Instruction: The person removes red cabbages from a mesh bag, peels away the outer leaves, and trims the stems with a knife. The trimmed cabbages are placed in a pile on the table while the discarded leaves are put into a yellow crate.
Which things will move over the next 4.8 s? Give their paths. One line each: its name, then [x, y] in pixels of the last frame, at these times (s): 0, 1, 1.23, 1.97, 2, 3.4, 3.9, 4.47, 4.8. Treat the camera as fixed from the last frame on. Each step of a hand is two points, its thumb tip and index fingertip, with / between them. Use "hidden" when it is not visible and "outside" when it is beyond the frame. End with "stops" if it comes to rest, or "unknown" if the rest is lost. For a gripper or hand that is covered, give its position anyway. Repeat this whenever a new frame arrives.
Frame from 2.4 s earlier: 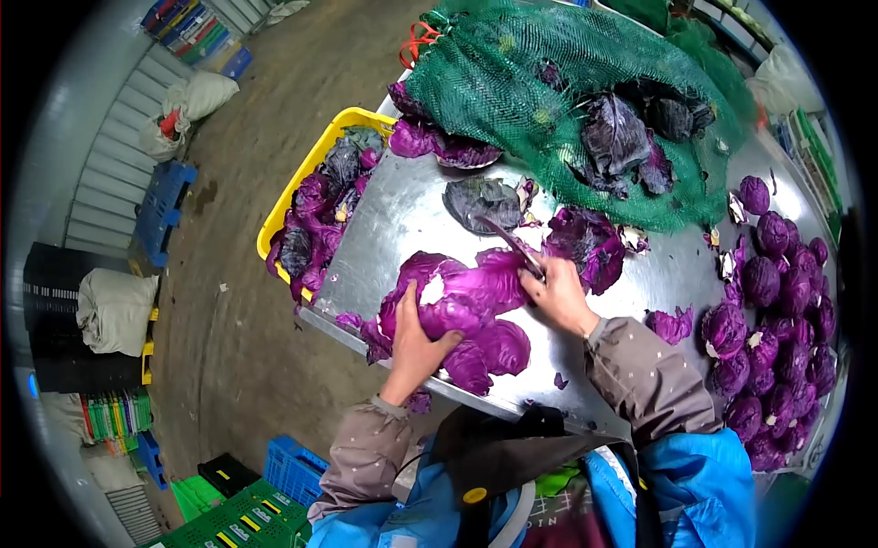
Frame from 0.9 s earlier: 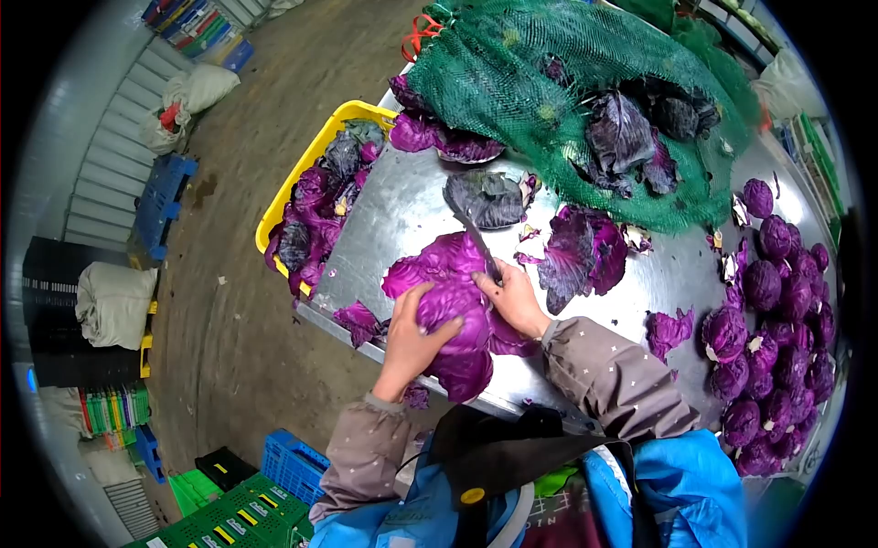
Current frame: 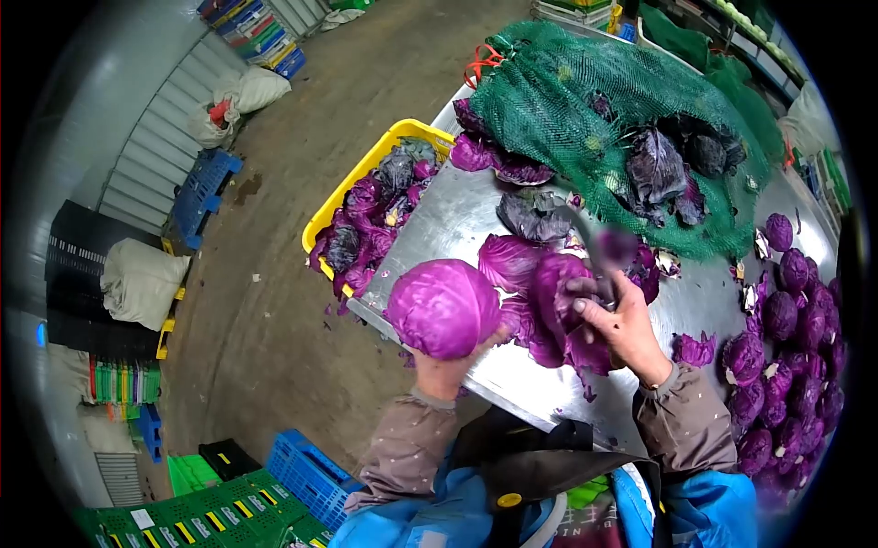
knife: [593, 258] [805, 387] hidden [691, 158] [689, 157] [586, 272] [592, 261] [620, 230] [577, 275]
red cabbage: [443, 308] [807, 356] [835, 350] hidden hidden hidden hidden hidden hidden
red cabbage: [656, 167] [656, 167] [656, 167] [656, 170] [655, 169] [564, 265] [543, 283] [540, 302] [545, 296]
cabbage stem end with leaves: hidden hidden hidden hidden hidden hidden [585, 287] [594, 250] [598, 225]
left hand: [410, 303]/[451, 282] [639, 375]/[670, 339] [590, 317]/[607, 294] [628, 146]/[624, 148] [632, 144]/[629, 152] [580, 288]/[546, 236] [549, 313]/[533, 255] [547, 317]/[529, 265] [559, 301]/[532, 258]
right hand: [577, 299]/[581, 264] [810, 382]/[800, 378] unknown

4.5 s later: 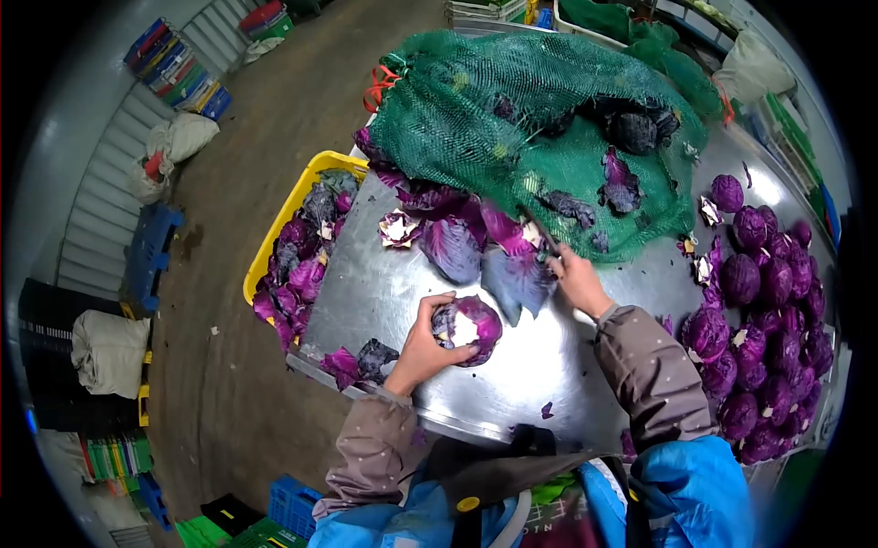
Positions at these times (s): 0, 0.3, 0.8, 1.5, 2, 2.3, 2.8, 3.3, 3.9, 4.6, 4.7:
knife: [543, 236] [496, 300] [485, 277] [512, 274] [517, 281] [519, 314] [475, 313] [463, 301] [494, 293] [462, 294] [484, 290]
red cabbage: [466, 330] [471, 322] [477, 315] [460, 340] [460, 340] [456, 337] [470, 328] [471, 325] [455, 336] [480, 328] [484, 331]
dark wilted cabbage leaf: [376, 360] [376, 360] [376, 360] [373, 361] [388, 326] stops
cabbage stem end with leaves: [517, 263] [514, 242] stops
left hand: [473, 348]/[446, 297] [482, 329]/[448, 289] [488, 318]/[453, 287] [359, 380]/[340, 342] [346, 358]/[304, 327] [475, 349]/[421, 321] [494, 346]/[440, 307] [495, 342]/[446, 302] [472, 358]/[423, 317] [497, 350]/[450, 308] [496, 359]/[451, 315]
right hand: [549, 263]/[552, 254] [515, 321]/[502, 294] [503, 291]/[493, 271] [516, 305]/[517, 302] [519, 314]/[521, 311] [522, 339]/[522, 336] [499, 335]/[475, 308] [489, 321]/[474, 299] [511, 318]/[512, 299] [495, 307]/[483, 287] [490, 304]/[493, 287]

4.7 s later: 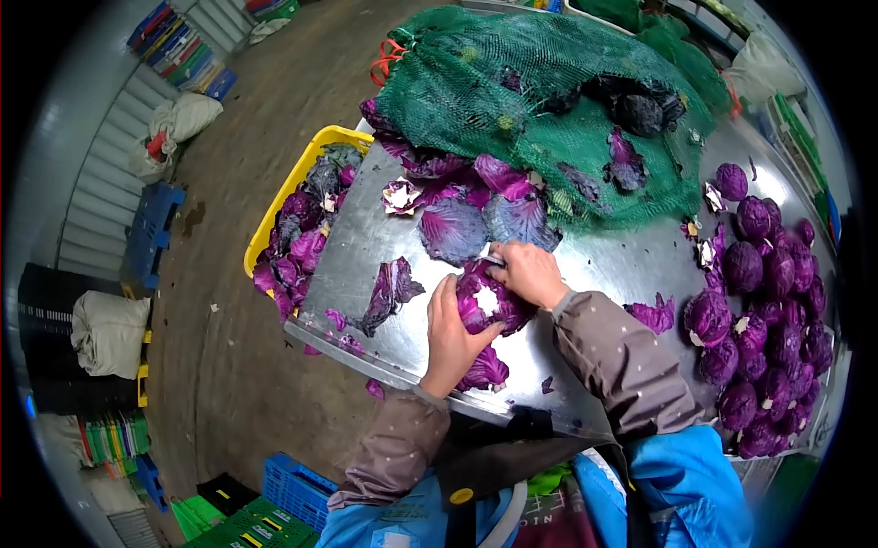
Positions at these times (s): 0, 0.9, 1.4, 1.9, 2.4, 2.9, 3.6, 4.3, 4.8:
knife: [487, 258] [467, 302] [484, 259] [488, 234] [477, 276] [501, 250] [563, 304] [699, 442] [741, 333]
red cabbage: [486, 300] [464, 315] [480, 318] [476, 337] [461, 339] [400, 332] [497, 303] [704, 412] hidden
left hand: [497, 328]/[453, 280] [487, 330]/[433, 292] [497, 337]/[452, 294] [487, 362]/[455, 307] [472, 372]/[463, 313] [374, 339]/[398, 313] [517, 319]/[531, 299] [625, 320]/[648, 270] [553, 223]/[552, 220]
right hand: [493, 272]/[496, 255] [483, 320]/[472, 285] [486, 281]/[486, 264] [493, 258]/[504, 264] [479, 335]/[480, 275] [511, 289]/[507, 261] [550, 313]/[558, 294] [715, 438]/[693, 427] [726, 324]/[722, 322]

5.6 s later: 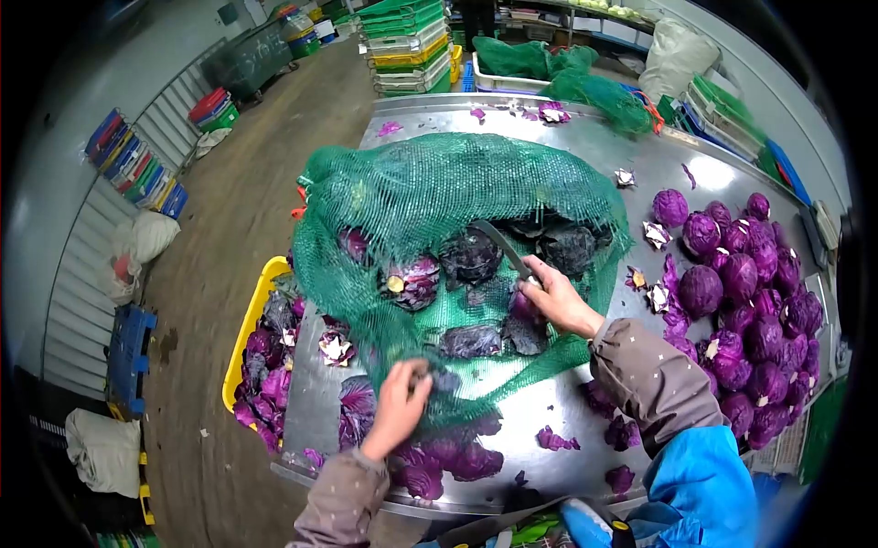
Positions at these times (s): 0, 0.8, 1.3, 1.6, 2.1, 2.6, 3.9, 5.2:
knife: [508, 252] [435, 263] [529, 328] [507, 446] [441, 407] [447, 395] [426, 368] [394, 394]
red cabbage: [410, 279] [408, 280] [454, 364] [460, 458] [412, 432] [426, 423] [421, 430] [412, 433]
left hand: [429, 383]/[420, 358] [396, 315]/[373, 280] [496, 421]/[422, 365] [469, 472]/[455, 442] [430, 447]/[378, 414] [450, 439]/[401, 402] [447, 442]/[399, 409] [440, 442]/[389, 421]
right hand: [520, 287]/[516, 264] [419, 274]/[431, 247] [510, 373]/[512, 336] [506, 467]/[511, 446] [469, 434]/[460, 414] [491, 406]/[479, 396] [442, 384]/[441, 366] [417, 389]/[402, 376]

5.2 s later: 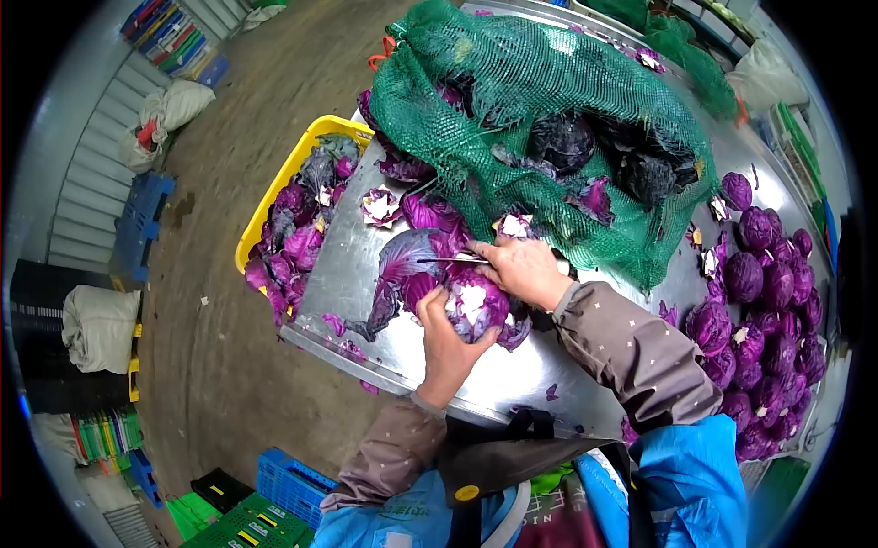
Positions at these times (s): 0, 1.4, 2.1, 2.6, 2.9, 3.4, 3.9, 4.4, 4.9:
knife: [457, 260] [461, 287] [473, 246] [503, 267] [483, 299] [460, 279] [465, 279] [499, 293] [491, 295]
red cabbage: [475, 307] [472, 315] [467, 326] [469, 327] [470, 325] [479, 325] [471, 335] [475, 327] [449, 332]
left hand: [492, 328]/[445, 291] [485, 327]/[437, 283] [478, 355]/[434, 304] [484, 341]/[437, 300] [491, 348]/[437, 298] [500, 341]/[451, 304] [490, 357]/[438, 318] [492, 352]/[467, 295] [459, 349]/[425, 303]
right hand: [485, 261]/[471, 242] [501, 304]/[476, 280] [497, 274]/[490, 252] [510, 295]/[524, 270] [524, 323]/[506, 291] [496, 289]/[476, 268] [480, 322]/[496, 277] [495, 330]/[519, 281] [482, 336]/[500, 281]

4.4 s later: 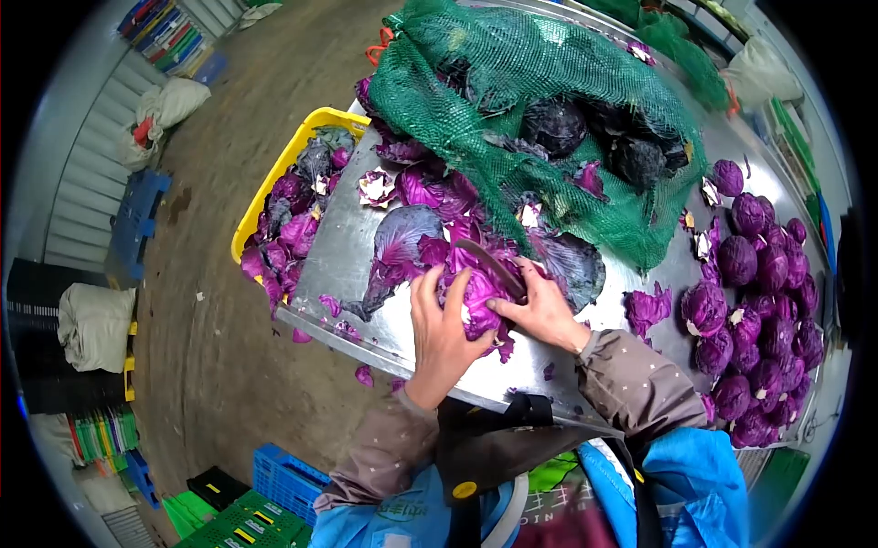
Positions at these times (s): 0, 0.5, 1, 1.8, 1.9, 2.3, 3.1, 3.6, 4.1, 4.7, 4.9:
knife: [494, 269] [486, 267] [475, 268] [467, 266] [459, 268] [455, 278] [471, 257] [468, 259] [465, 261] [452, 267] [454, 268]
red cabbage: [471, 301] [444, 307] [456, 303] [441, 317] [435, 320] [433, 319] [441, 303] [467, 297] stops
left hand: [489, 326]/[462, 267] [455, 325]/[420, 279] [483, 332]/[439, 277] [459, 340]/[425, 290] [455, 341]/[421, 294] [406, 306]/[414, 289] [461, 336]/[398, 292] [490, 315]/[438, 271] [505, 308]/[443, 274] [495, 303]/[437, 275] [494, 302]/[438, 276]
right hand: [490, 304]/[513, 257] [478, 309]/[495, 254] [479, 315]/[482, 274] [486, 304]/[477, 282] [487, 298]/[483, 274] [466, 304]/[462, 273] [471, 289]/[484, 269] [499, 296]/[477, 267] [503, 269]/[471, 252] [504, 279]/[470, 258] [504, 280]/[470, 263]

